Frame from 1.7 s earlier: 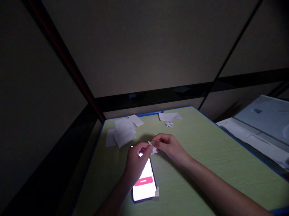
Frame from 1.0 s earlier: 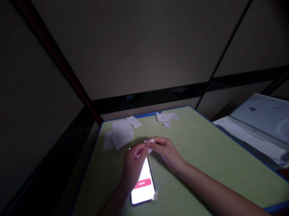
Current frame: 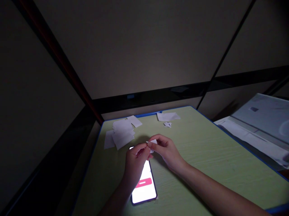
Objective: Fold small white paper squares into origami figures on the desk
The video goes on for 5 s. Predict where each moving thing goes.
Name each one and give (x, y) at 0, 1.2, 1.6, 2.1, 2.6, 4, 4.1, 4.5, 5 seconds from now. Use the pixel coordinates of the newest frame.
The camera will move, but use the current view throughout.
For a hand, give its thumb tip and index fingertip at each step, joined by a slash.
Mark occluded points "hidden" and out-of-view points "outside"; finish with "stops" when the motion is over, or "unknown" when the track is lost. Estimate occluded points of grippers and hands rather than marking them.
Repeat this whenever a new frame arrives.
small white folded origami figure: (152, 145) (152, 145) (152, 145) (152, 146) (151, 146) (149, 146) (149, 148) (149, 149) (145, 144)
left hand: (150, 147)/(153, 148) (149, 148)/(151, 151) (147, 149)/(150, 151) (148, 149)/(150, 150) (148, 148)/(150, 149) (146, 145)/(147, 144) (146, 145)/(148, 146) (148, 146)/(148, 150) (144, 142)/(145, 146)
right hand: (149, 144)/(149, 143) (150, 144)/(151, 140) (151, 146)/(151, 142) (151, 146)/(151, 146) (150, 145)/(150, 144) (152, 144)/(153, 145) (151, 145)/(153, 147) (150, 144)/(151, 147) (150, 152)/(143, 148)

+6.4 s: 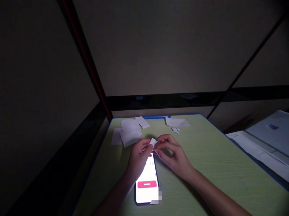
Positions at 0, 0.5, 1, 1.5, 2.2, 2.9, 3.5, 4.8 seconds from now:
small white folded origami figure: (154, 145) (156, 144) (157, 145) (158, 140) (170, 144) (171, 144) (171, 143) (171, 141)
left hand: (153, 145)/(152, 142) (155, 146)/(157, 144) (155, 146)/(156, 148) (147, 139)/(148, 138) (148, 142)/(149, 144) (145, 141)/(147, 144) (147, 143)/(149, 146) (148, 145)/(150, 148)
right hand: (157, 151)/(156, 151) (157, 149)/(157, 141) (157, 148)/(158, 140) (162, 142)/(164, 138) (189, 152)/(181, 146) (183, 155)/(175, 147) (183, 155)/(175, 145) (183, 153)/(176, 141)

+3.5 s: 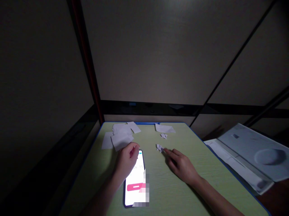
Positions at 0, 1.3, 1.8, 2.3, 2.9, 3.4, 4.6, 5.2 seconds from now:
small white folded origami figure: (160, 148) (160, 146) (159, 145) (155, 146) (155, 146) (154, 145) (144, 150) (144, 151)
left hand: (139, 147)/(140, 151) (140, 149)/(141, 153) (141, 150)/(142, 154) (131, 143)/(133, 146) (134, 141)/(135, 144) (134, 147)/(135, 150) (144, 152)/(144, 152) (144, 153)/(145, 151)
right hand: (170, 159)/(163, 150) (170, 158)/(164, 146) (164, 149)/(162, 148) (161, 151)/(159, 149) (162, 149)/(159, 142) (158, 147)/(154, 142) (149, 153)/(145, 147) (149, 153)/(147, 149)

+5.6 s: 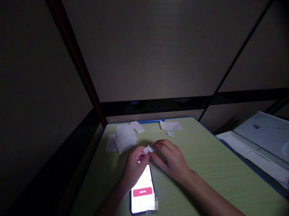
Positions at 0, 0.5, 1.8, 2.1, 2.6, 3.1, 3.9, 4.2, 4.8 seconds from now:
small white folded origami figure: (148, 150) (150, 151) (150, 151) (149, 151) (148, 149) (151, 152) (150, 154) (148, 151) (134, 141)
left hand: (150, 155)/(151, 154) (150, 155)/(152, 155) (147, 150)/(148, 149) (148, 150)/(147, 148) (146, 148)/(148, 150) (149, 151)/(149, 152) (149, 155)/(149, 156) (146, 153)/(147, 150) (135, 143)/(135, 142)
right hand: (154, 155)/(152, 151) (154, 148)/(154, 149) (153, 149)/(153, 153) (153, 149)/(153, 153) (153, 148)/(153, 154) (152, 149)/(152, 154) (153, 149)/(152, 150) (155, 149)/(153, 147) (163, 177)/(149, 187)

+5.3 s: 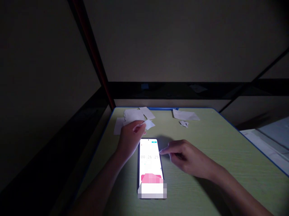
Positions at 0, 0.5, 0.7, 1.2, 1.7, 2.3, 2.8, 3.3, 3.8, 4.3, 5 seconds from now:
small white folded origami figure: (149, 125) (129, 121) (131, 122) (135, 122) stops
left hand: (146, 126)/(147, 125) (131, 124)/(130, 121) (131, 124)/(131, 122) (134, 124)/(133, 122) (134, 124)/(134, 122) (133, 124)/(132, 120) (135, 124)/(134, 122) (134, 124)/(134, 121) stops
right hand: (173, 156)/(157, 156) (172, 163)/(160, 169) (172, 165)/(163, 173) (169, 166)/(158, 172) (166, 160)/(156, 161) (165, 159)/(156, 162) (164, 160)/(158, 163) (164, 159)/(155, 161) (164, 160)/(157, 163) (163, 160)/(156, 162) (163, 161)/(158, 165)

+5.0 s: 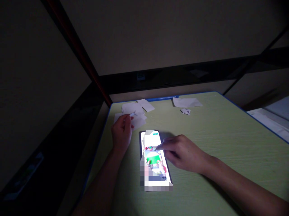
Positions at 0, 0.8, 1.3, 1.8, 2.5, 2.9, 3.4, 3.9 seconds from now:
small white folded origami figure: (133, 115) (160, 128) (161, 130) (149, 123) (152, 127) (156, 130) (158, 131) (155, 130)
left hand: (130, 117)/(132, 117) (153, 131)/(155, 130) (155, 133)/(155, 134) (145, 126)/(145, 128) (148, 129)/(149, 132) (151, 132)/(151, 136) (154, 131)/(153, 137) (152, 131)/(152, 136)
right hand: (166, 151)/(161, 156) (163, 135)/(161, 124) (164, 132)/(165, 128) (157, 154)/(149, 148) (162, 138)/(160, 133) (162, 131)/(162, 134) (163, 130)/(162, 130) (160, 132)/(161, 130)

